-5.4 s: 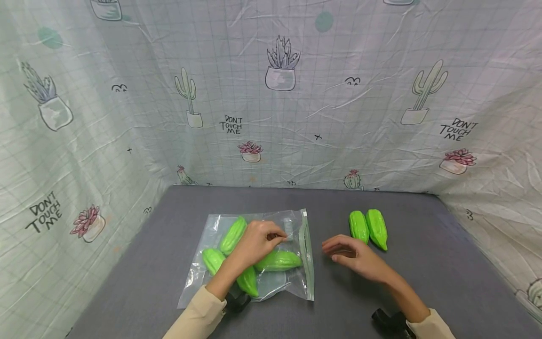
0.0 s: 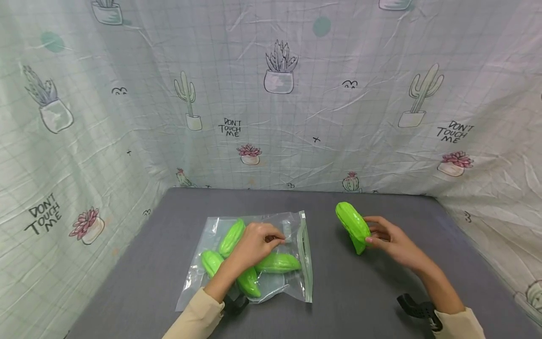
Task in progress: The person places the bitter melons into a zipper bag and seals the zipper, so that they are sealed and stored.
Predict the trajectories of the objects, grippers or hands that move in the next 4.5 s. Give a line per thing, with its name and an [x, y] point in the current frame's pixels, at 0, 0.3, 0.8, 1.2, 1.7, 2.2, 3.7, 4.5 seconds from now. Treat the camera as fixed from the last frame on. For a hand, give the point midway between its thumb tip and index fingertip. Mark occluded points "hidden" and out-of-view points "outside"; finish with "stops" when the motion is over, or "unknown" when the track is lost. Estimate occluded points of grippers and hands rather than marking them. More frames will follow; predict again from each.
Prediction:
green bitter melon: [353, 221] [342, 233] [332, 255] [327, 265] [324, 265] [321, 265] [312, 267] [306, 267]
right hand: [363, 229] [354, 237] [342, 254] [338, 260] [334, 262] [332, 262] [326, 265] [322, 265]

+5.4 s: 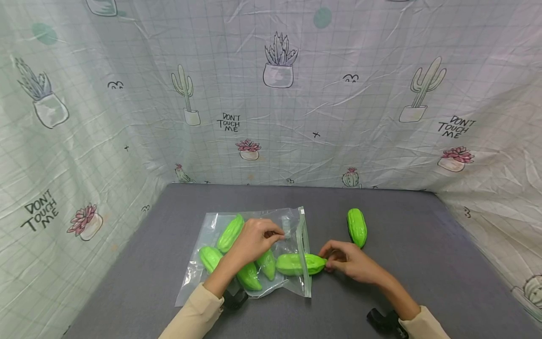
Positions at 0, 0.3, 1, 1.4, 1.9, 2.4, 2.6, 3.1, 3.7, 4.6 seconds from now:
green bitter melon: [301, 265] [300, 265] [295, 266] [292, 266] [289, 266] [285, 267] [283, 267] [282, 266] [284, 264] [277, 259]
right hand: [320, 263] [319, 262] [316, 262] [315, 264] [313, 263] [312, 263] [310, 263] [309, 263] [312, 268] [307, 269]

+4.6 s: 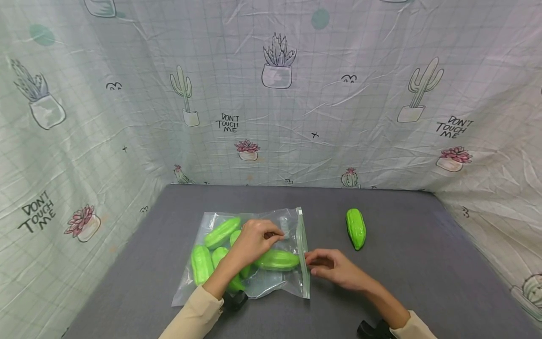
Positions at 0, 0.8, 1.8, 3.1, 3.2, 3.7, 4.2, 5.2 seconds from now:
green bitter melon: [356, 229] [356, 229] [356, 228] [346, 227] [343, 229] [330, 243] [325, 253] [319, 260]
right hand: [307, 270] [321, 251] [361, 227] [349, 230] [347, 232] [334, 245] [328, 255] [322, 261]

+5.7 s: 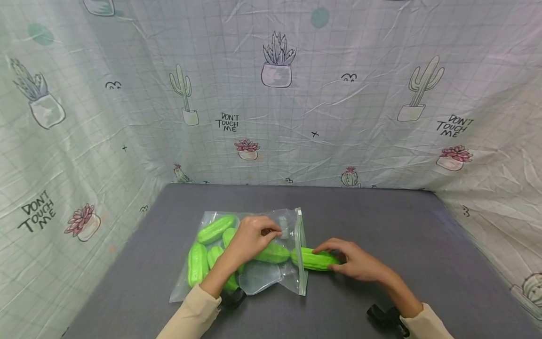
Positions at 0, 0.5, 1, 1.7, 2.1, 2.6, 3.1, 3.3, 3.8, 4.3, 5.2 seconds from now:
green bitter melon: [314, 260] [309, 260] [306, 260] [304, 258] [298, 262] [294, 262] [282, 267] [278, 269] stops
right hand: [318, 261] [312, 262] [312, 263] [319, 261] [318, 263] [317, 265] [309, 267] [306, 269] [307, 269] [324, 250] [314, 257]

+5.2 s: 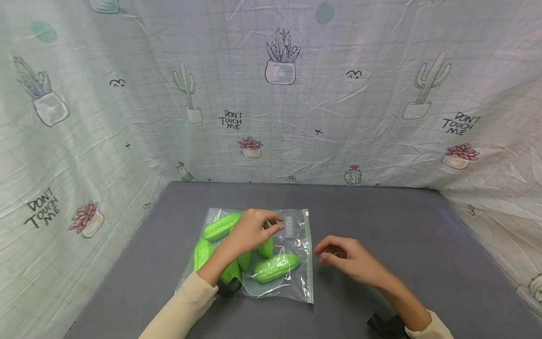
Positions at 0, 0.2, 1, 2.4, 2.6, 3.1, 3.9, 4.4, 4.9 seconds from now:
clear plastic zipper bag: [252, 253] [252, 253] [252, 253] [261, 253] [267, 263] [294, 266] [302, 260] stops
green bitter melon: [265, 245] [265, 245] [265, 245] [275, 231] [279, 233] [292, 237] stops
green bitter melon: [277, 267] [277, 267] [277, 267] [288, 263] [299, 261] [322, 239] [316, 229] stops
green bitter melon: [243, 256] [243, 256] [243, 256] [257, 246] [263, 249] [294, 258] [301, 255] stops
green bitter melon: [222, 226] [222, 226] [222, 226] [216, 230] [229, 245] [261, 279] [277, 287] stops
green bitter melon: [202, 256] [202, 256] hidden [221, 279] [232, 286] [300, 307] [325, 296] stops
green bitter melon: [230, 271] [230, 271] [230, 271] [246, 266] [260, 274] [313, 278] [323, 265] stops
left hand: [283, 227] [280, 216] [293, 210] [296, 209] [290, 205] [273, 204] [260, 208] [261, 206] [264, 204]
right hand: [317, 255] [311, 264] [298, 319] [317, 272] [329, 260] [336, 220] [319, 200] [314, 201] [281, 196]

